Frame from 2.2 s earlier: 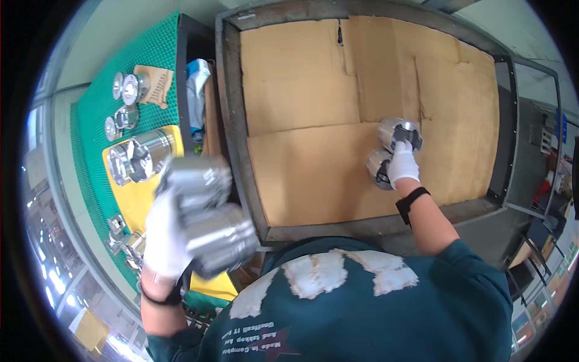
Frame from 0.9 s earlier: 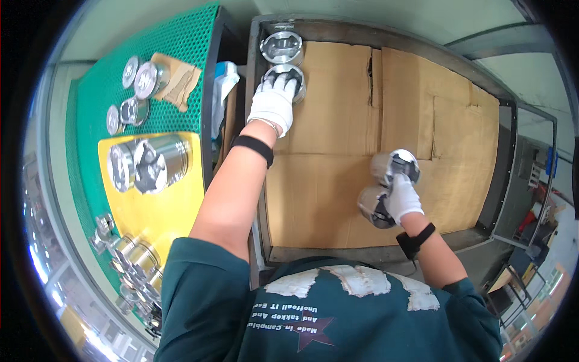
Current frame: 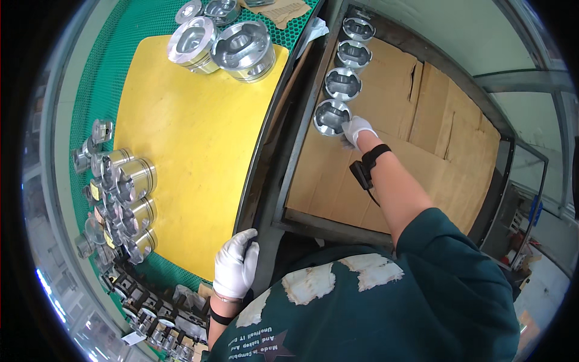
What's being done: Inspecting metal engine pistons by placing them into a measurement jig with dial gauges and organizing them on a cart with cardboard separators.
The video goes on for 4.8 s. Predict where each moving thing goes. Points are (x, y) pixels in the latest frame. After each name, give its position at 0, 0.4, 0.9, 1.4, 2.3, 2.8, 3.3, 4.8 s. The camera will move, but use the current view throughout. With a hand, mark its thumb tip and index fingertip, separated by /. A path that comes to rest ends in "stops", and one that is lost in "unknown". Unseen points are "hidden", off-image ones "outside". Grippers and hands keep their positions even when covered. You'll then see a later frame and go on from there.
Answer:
silver metal piston: hidden hidden (115, 201) (121, 205) (248, 189) (311, 161) stops
silver metal piston: (138, 215) (141, 213) (144, 211) (150, 214) (272, 242) (312, 199) (299, 198) (302, 200)
silver metal piston: (113, 165) (113, 165) (113, 165) (116, 165) (432, 161) (432, 139) (414, 63) (388, 45)
silver metal piston: (134, 179) (134, 179) (134, 179) (148, 178) (414, 200) (416, 179) (406, 99) (382, 69)
left hand: (254, 246)/(254, 234) (155, 222)/(133, 212) (135, 203)/(123, 196) (140, 205)/(129, 191) (239, 220)/(239, 193) (308, 182)/(311, 170) (305, 218)/(301, 201) (159, 241)/(144, 235)
right hand: (341, 130)/(342, 130) (343, 114)/(356, 106) (140, 184)/(127, 164) (122, 173)/(127, 165) (425, 186)/(426, 173) (426, 166)/(426, 153) (411, 88)/(411, 76) (408, 96)/(413, 89)

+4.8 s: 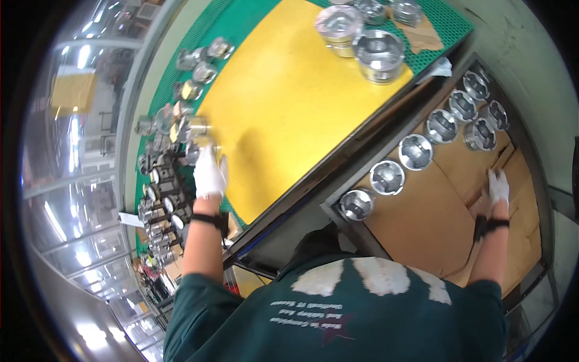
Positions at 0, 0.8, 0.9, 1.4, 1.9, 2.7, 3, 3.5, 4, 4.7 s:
silver metal piston: (190, 129) (195, 128) (207, 130) (407, 168) (511, 150) (513, 143) (513, 143) (513, 143) hidden hidden
silver metal piston: hidden (209, 146) (224, 146) (395, 237) (496, 176) (497, 158) (500, 164) (500, 164) hidden hidden
left hand: (222, 157)/(213, 144) (197, 134)/(191, 119) (211, 134)/(204, 123) (350, 203)/(386, 174) (495, 153)/(501, 149) (481, 165)/(482, 160) (466, 226)/(477, 210) (322, 266)/(330, 255) (228, 280)/(224, 271) (169, 245)/(168, 245)
right hand: (490, 169)/(497, 166) (420, 306)/(423, 307) (437, 292)/(442, 293) (492, 205)/(510, 190) (488, 207)/(505, 189) (491, 210)/(505, 197) (476, 266)/(486, 256) (391, 290)/(408, 274) (251, 279)/(248, 257) (191, 268)/(188, 253)

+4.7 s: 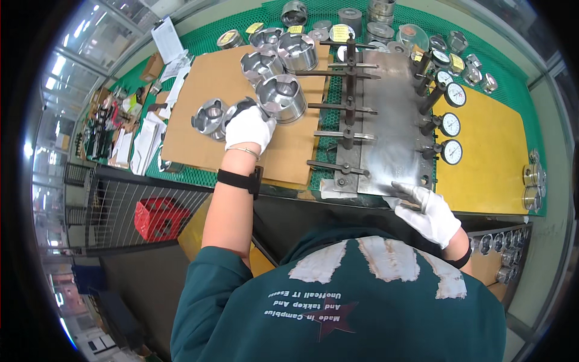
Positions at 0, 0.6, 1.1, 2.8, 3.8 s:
silver metal piston: (242, 117) (369, 160) (404, 152) (468, 163) (459, 95)
left hand: (274, 119)/(259, 116) (319, 175)/(338, 153) (382, 183)/(395, 138) (441, 156)/(439, 105) (284, 181)/(252, 167)
right hand: (398, 212)/(396, 185) (369, 221)/(417, 121) (389, 172)/(402, 121) (461, 165)/(452, 145) (467, 108)/(462, 112)

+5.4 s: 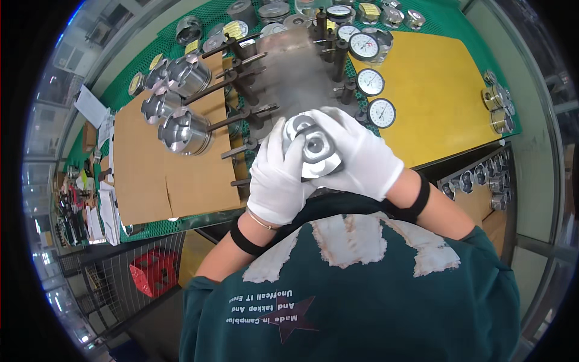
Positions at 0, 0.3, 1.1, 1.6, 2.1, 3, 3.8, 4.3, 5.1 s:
silver metal piston: (312, 145) (314, 134) (309, 123) (438, 93) (407, 55) (403, 46) stops
silver metal piston: (185, 132) (185, 132) (185, 132) (183, 133) (182, 134) (295, 163) (314, 127) (311, 124) (449, 91)
left hand: (313, 174)/(302, 130) (317, 160)/(306, 123) (313, 149)/(306, 115) (224, 101)/(199, 75) (193, 142)/(177, 140) (256, 200)/(264, 180) (317, 155)/(307, 117) (314, 150)/(306, 114) (345, 147)/(348, 93)
right hand: (317, 171)/(313, 115) (334, 174)/(339, 138) (334, 171)/(339, 134) (444, 112)/(438, 101) (410, 54)/(407, 58) (321, 205)/(325, 100) (336, 172)/(339, 132) (334, 168)/(337, 140) (452, 105)/(441, 102)

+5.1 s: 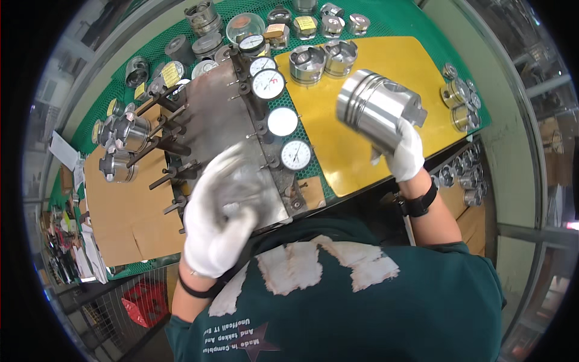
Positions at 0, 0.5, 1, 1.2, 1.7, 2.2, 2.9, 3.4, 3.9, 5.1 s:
silver metal piston: (380, 109) (369, 60) (367, 55) stops
silver metal piston: (118, 166) (118, 166) (118, 166) (118, 166) (118, 166) (129, 255) (214, 216) (238, 192) (230, 182) (319, 160)
silver metal piston: (109, 132) (109, 132) (109, 132) (109, 132) (114, 145) (120, 226) stops
silver metal piston: (132, 132) (132, 132) (132, 132) (138, 130) (141, 157) (129, 198) stops
left hand: (243, 210)/(235, 157) (172, 265)/(164, 248) (119, 168)/(102, 164) (127, 133)/(112, 130) (133, 163)/(126, 150) (131, 248)/(122, 227) (235, 230)/(204, 196) (231, 204)/(216, 185) (235, 200)/(221, 177) (250, 203)/(238, 140)
right hand: (390, 120)/(378, 119) (374, 60)/(370, 66) (413, 114)/(405, 109) (436, 168)/(427, 162) (425, 207)/(419, 199) (300, 149)/(289, 132) (230, 225)/(209, 171) (258, 215)/(263, 171) (260, 212)/(268, 173) (335, 152)/(319, 137)

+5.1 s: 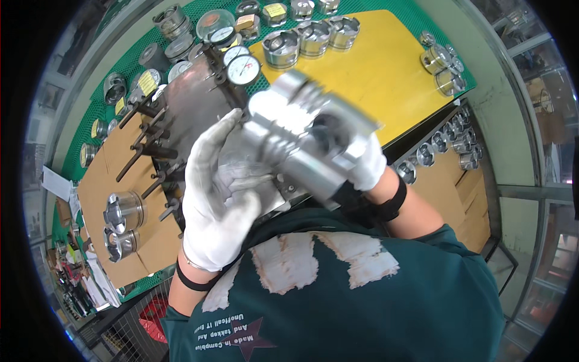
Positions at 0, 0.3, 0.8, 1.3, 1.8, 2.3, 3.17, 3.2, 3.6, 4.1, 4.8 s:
silver metal piston: (308, 136) (378, 69) (372, 31) stops
silver metal piston: (120, 243) (120, 243) (120, 243) (123, 238) (160, 241) (219, 194) (224, 164) (224, 164) (221, 163) (347, 102) (389, 51)
left hand: (242, 187)/(222, 124) (184, 209)/(164, 185) (150, 246)/(134, 243) (129, 226)/(120, 230) (148, 262)/(142, 249) (235, 216)/(205, 180) (235, 188)/(202, 154) (235, 188)/(202, 154) (233, 186)/(205, 165) (161, 174)/(129, 145) (132, 211)/(125, 214)
right hand: (324, 128)/(306, 115) (389, 76)/(380, 85) (378, 29)/(374, 36) (400, 83)/(393, 78) (241, 245)/(209, 173) (232, 212)/(206, 162) (256, 198)/(260, 161) (256, 198)/(260, 163) (257, 199)/(256, 159) (366, 102)/(347, 110) (400, 50)/(393, 54)

